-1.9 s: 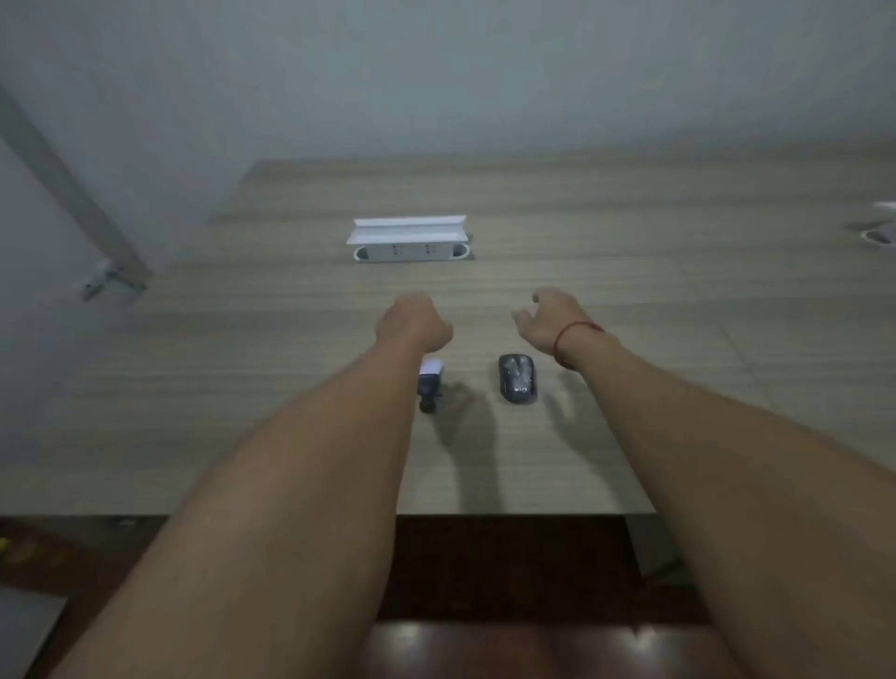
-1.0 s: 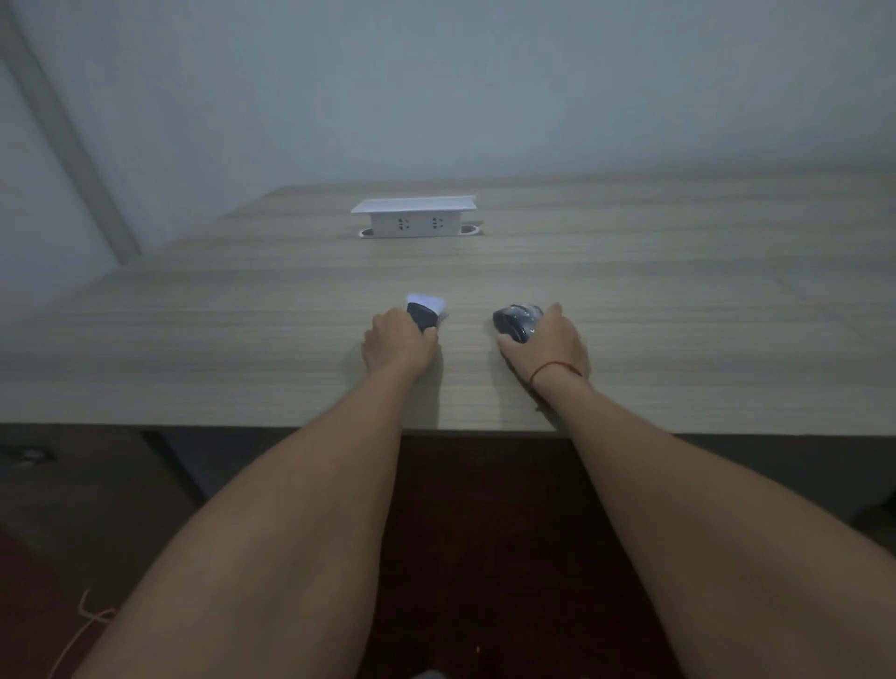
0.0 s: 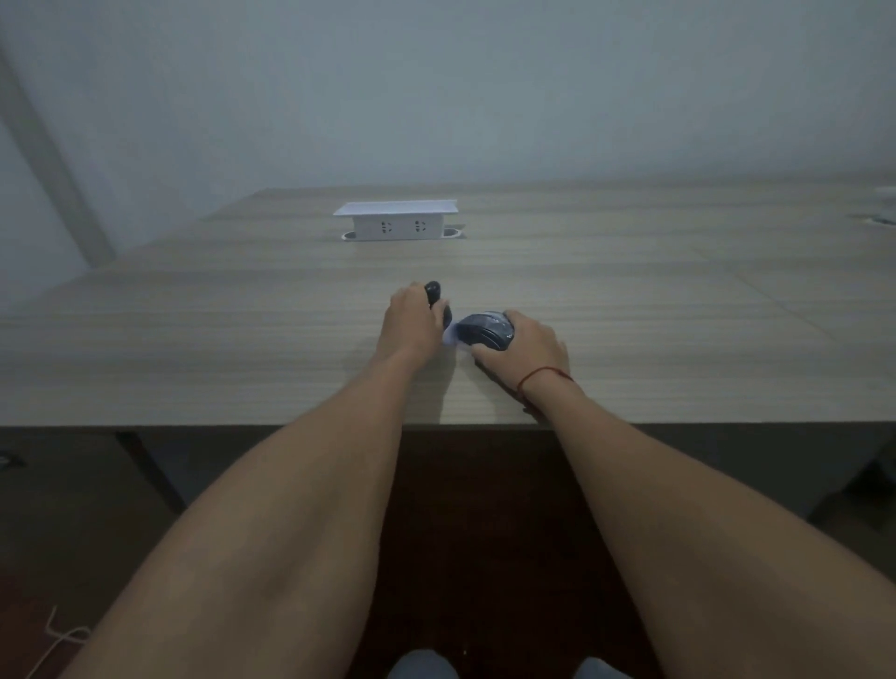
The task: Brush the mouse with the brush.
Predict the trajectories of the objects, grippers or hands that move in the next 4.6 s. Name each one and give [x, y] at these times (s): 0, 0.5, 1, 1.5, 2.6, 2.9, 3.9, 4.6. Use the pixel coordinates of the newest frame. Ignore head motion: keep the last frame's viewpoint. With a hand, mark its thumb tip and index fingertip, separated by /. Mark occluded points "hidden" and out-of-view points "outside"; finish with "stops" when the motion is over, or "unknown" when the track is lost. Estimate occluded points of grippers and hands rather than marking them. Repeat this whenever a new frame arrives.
black-handled brush with white bristles: [442, 311] [452, 307] [464, 300] [473, 299] [463, 296] [443, 290] [436, 307] [451, 310]
left hand: [441, 295]/[427, 299] [451, 292]/[437, 294] [466, 286]/[451, 287] [474, 279]/[460, 281] [459, 281]/[447, 287] [431, 270]/[423, 277] [429, 291]/[417, 294] [445, 294]/[437, 296]
right hand: [466, 347]/[492, 328] [469, 348]/[494, 331] [466, 346]/[492, 334] [465, 347]/[494, 328] [470, 353]/[497, 320] [471, 351]/[504, 306] [476, 353]/[495, 304] [481, 354]/[496, 312]

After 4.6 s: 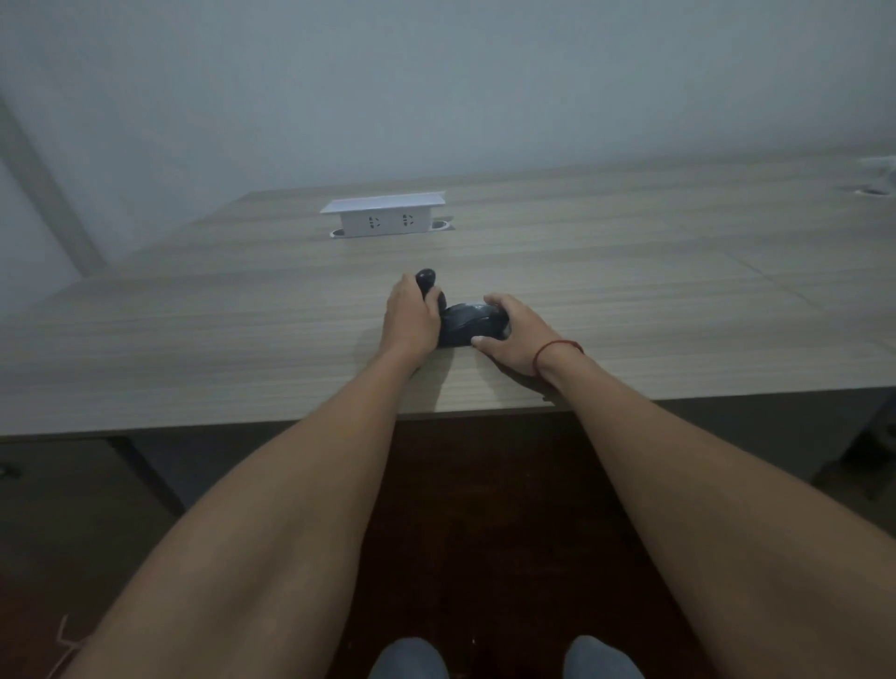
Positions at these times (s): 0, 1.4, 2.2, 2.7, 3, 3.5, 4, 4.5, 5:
black-handled brush with white bristles: [437, 298] [437, 286] [439, 312] [448, 293] [443, 279] [442, 282] [430, 287] [465, 280] [457, 283]
left hand: [431, 284]/[423, 286] [433, 266]/[425, 281] [439, 290]/[431, 299] [443, 274]/[431, 282] [439, 260]/[429, 274] [436, 261]/[430, 272] [424, 268]/[416, 279] [468, 267]/[453, 268] [456, 271]/[446, 272]
right hand: [470, 342]/[484, 299] [439, 346]/[474, 318] [444, 339]/[476, 322] [440, 340]/[474, 323] [440, 341]/[478, 317] [443, 342]/[478, 316] [450, 345]/[476, 314] [454, 346]/[478, 315] [454, 345]/[483, 312]

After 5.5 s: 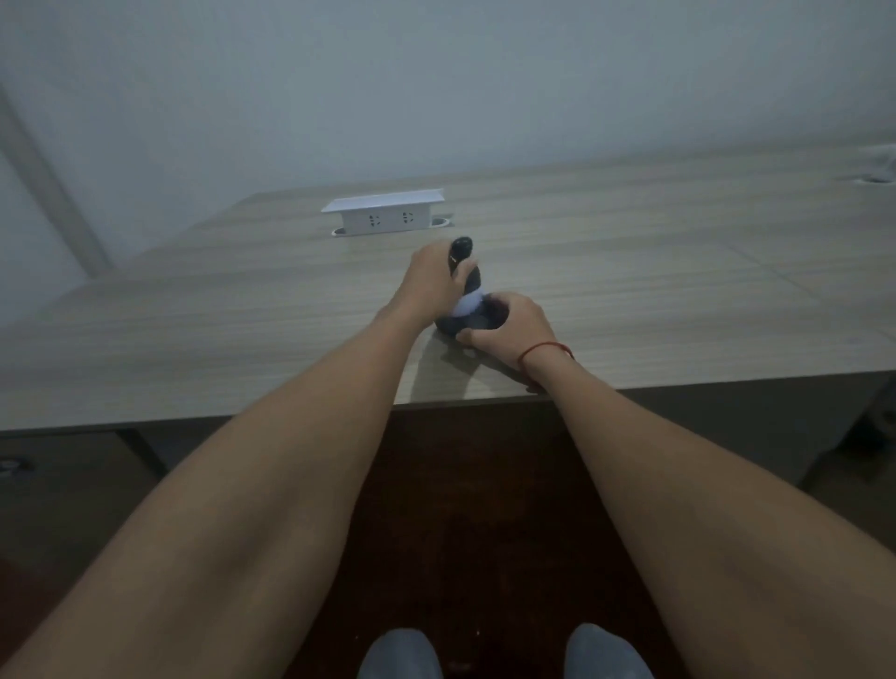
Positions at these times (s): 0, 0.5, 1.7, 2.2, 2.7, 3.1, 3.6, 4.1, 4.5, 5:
black-handled brush with white bristles: [469, 276] [432, 269] [419, 296] [422, 280] [427, 285] [429, 291] [430, 285] [425, 291] [441, 274] [455, 281]
left hand: [466, 253]/[457, 260] [423, 253]/[415, 266] [412, 273]/[406, 290] [417, 264]/[413, 276] [419, 267]/[413, 276] [427, 273]/[420, 281] [422, 261]/[417, 287] [420, 267]/[415, 288] [438, 253]/[431, 266] [451, 264]/[440, 276]
right hand: [455, 337]/[479, 301] [457, 334]/[479, 300] [459, 338]/[476, 300] [466, 338]/[481, 297] [451, 317]/[475, 299] [463, 319]/[492, 285] [436, 336]/[477, 298] [438, 331]/[488, 285] stops

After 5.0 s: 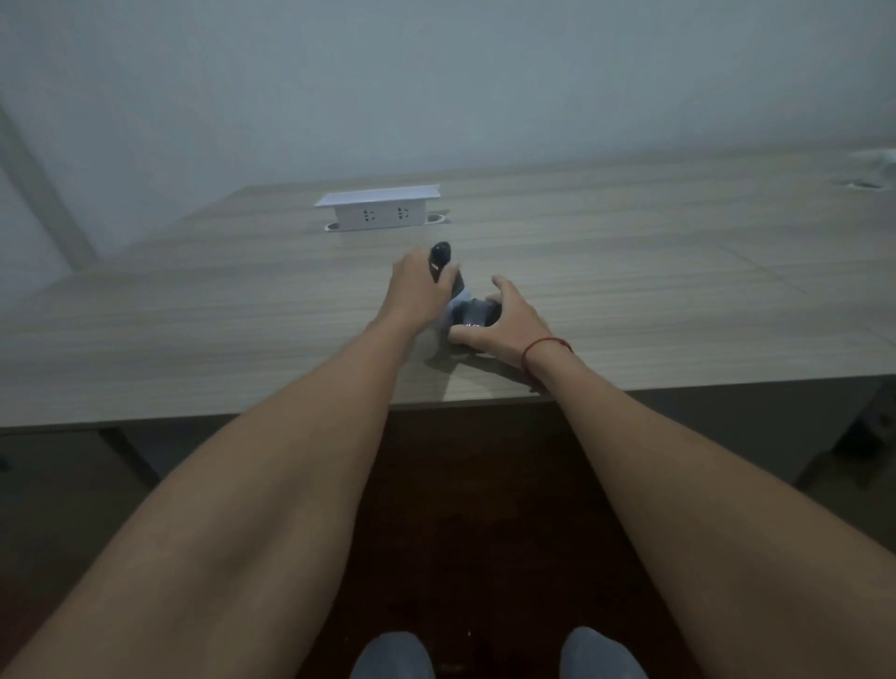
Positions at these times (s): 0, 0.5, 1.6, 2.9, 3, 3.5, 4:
black-handled brush with white bristles: [452, 279] [427, 311] [445, 277] [447, 270] [459, 273] [455, 289] [456, 267]
left hand: [449, 261]/[438, 273] [419, 292]/[418, 309] [445, 254]/[442, 271] [451, 251]/[438, 262] [462, 252]/[448, 268] [458, 265]/[448, 281] [464, 251]/[447, 255]

